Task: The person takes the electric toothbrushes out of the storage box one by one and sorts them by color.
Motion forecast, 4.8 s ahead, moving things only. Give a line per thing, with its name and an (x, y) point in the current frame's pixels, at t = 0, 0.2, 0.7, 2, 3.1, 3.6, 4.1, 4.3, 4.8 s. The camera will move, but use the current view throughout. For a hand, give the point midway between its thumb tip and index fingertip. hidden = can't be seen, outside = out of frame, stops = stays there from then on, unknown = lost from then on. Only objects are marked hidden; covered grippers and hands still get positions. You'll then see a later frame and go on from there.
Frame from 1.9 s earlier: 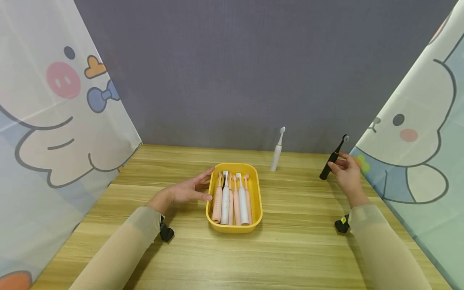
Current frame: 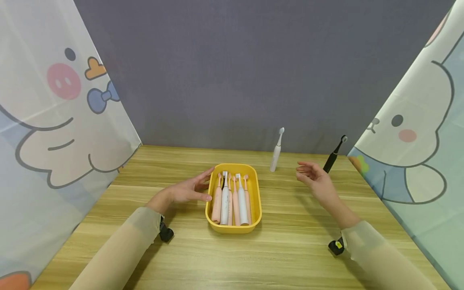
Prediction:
right hand: (300, 170) (287, 172) (264, 171) (228, 172) (220, 188) (221, 188) (221, 186) (221, 185) (222, 181)

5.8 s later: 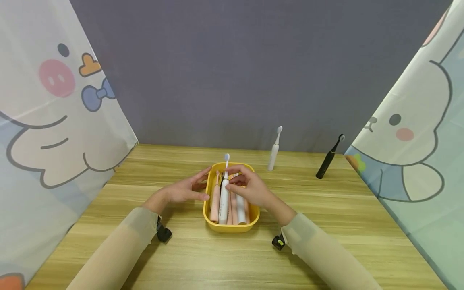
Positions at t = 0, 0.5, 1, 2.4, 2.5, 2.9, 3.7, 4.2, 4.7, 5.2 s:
white electric toothbrush: (224, 195) (225, 194) (222, 195) (238, 177) (241, 174) (262, 161) (283, 158) (285, 155) (283, 153) (281, 152)
right hand: (225, 180) (226, 182) (221, 192) (237, 179) (241, 175) (260, 162) (285, 158) (288, 155) (286, 153) (284, 151)

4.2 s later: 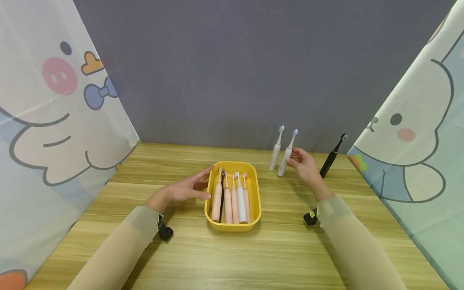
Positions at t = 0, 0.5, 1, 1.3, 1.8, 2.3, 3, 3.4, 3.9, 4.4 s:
right hand: (289, 154) (288, 152) (286, 151) (285, 151) (285, 152) (288, 153) (294, 160) (285, 166) (272, 169) (251, 172)

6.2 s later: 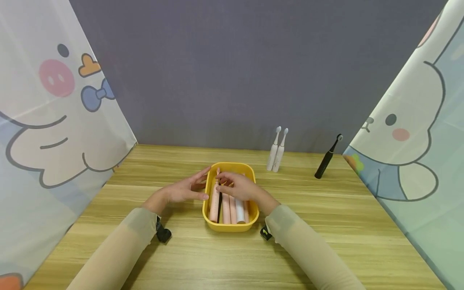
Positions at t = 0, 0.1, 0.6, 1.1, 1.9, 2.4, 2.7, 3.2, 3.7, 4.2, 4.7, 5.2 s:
pink electric toothbrush: (215, 197) (215, 197) (215, 197) (216, 196) (218, 193) (221, 193) (222, 193) (222, 193) (223, 194) (223, 194) (229, 190) (248, 176)
right hand: (214, 186) (214, 186) (212, 187) (213, 185) (215, 181) (218, 184) (220, 185) (221, 187) (220, 189) (220, 194) (226, 187) (247, 174)

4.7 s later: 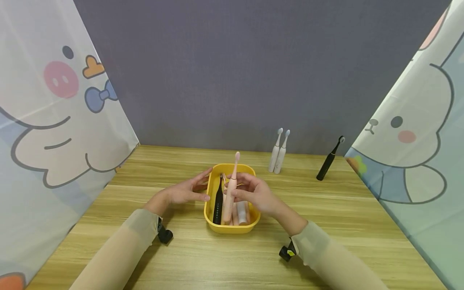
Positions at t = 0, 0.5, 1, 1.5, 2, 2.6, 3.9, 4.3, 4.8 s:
pink electric toothbrush: (231, 191) (250, 177) (282, 168) (300, 172) (308, 173) (314, 172) stops
right hand: (228, 188) (248, 175) (281, 167) (300, 171) (308, 171) (315, 170) (315, 170) (316, 170) (327, 171)

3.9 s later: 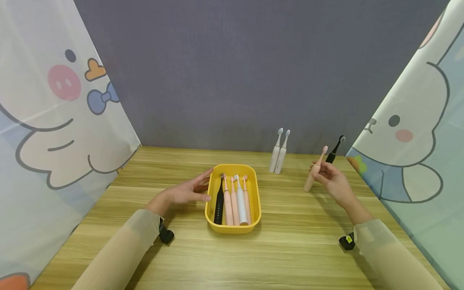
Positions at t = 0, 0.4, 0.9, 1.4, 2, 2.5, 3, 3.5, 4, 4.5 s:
right hand: (316, 170) (317, 169) (327, 171) (318, 184) (285, 186) (266, 179) (248, 174) (235, 173) (229, 173) (222, 186)

